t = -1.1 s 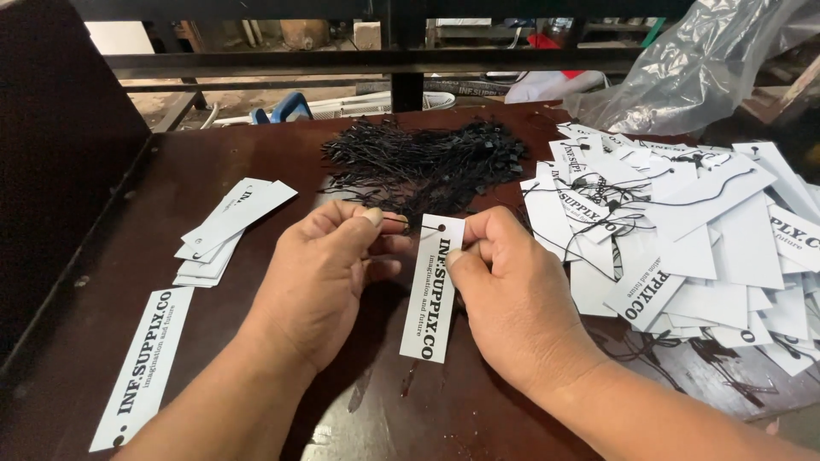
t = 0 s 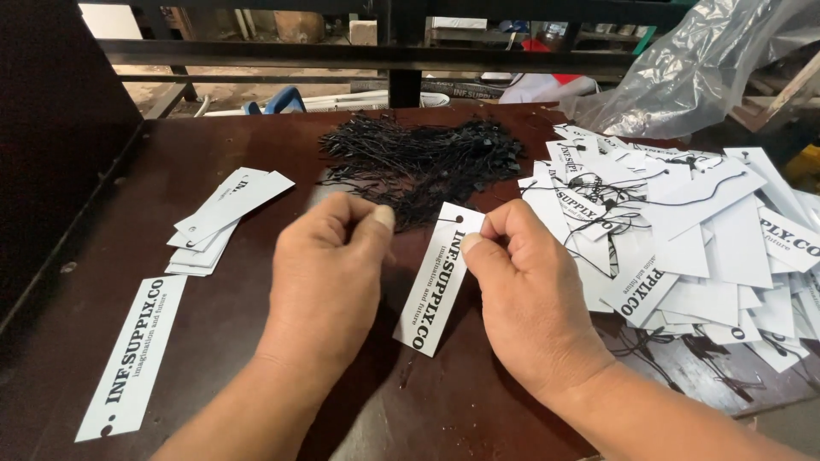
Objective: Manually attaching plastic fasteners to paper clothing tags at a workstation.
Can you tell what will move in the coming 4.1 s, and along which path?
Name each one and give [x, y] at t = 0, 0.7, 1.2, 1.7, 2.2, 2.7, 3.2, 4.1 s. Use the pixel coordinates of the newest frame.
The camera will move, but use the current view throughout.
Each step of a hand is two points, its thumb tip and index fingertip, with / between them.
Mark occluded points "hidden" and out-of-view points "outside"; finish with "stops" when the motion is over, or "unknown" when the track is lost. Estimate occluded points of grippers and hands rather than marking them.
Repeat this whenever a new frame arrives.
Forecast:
white printed paper tag: [438, 278] [576, 260] [625, 263] [633, 267] stops
black string fastener: [447, 220] [571, 211] [596, 217] [607, 231] stops
left hand: [384, 216]/[387, 242] [417, 284]/[416, 295] [420, 287]/[423, 293] [415, 281]/[420, 287] [409, 274]/[412, 277] [437, 237]/[419, 247] [428, 228]/[412, 248] [427, 227]/[410, 216]
right hand: [473, 241]/[486, 263] [618, 223]/[600, 197] [652, 215]/[618, 200] [658, 216]/[622, 191] [470, 222]/[447, 217] [485, 221]/[476, 218] [481, 215]/[490, 233] [525, 239]/[518, 230]

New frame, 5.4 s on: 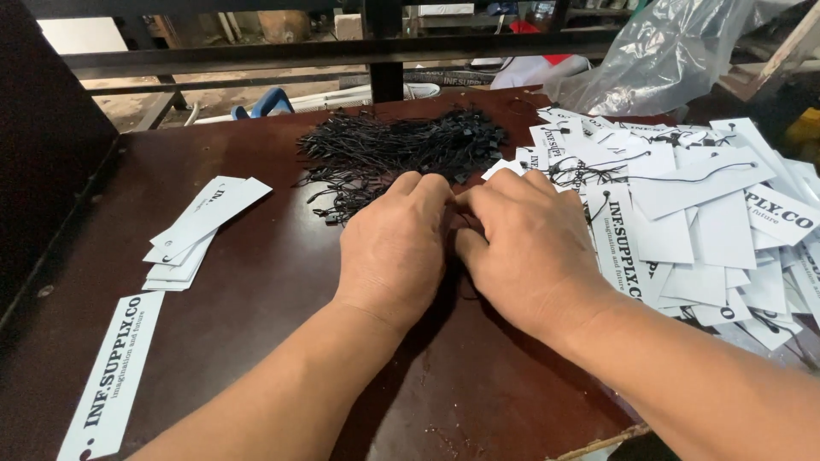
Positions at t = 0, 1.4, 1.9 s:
left hand: [439, 216]/[435, 222] [416, 204]/[424, 212] [411, 201]/[422, 212]
right hand: [464, 230]/[459, 221] [490, 213]/[491, 234] [487, 220]/[489, 237]

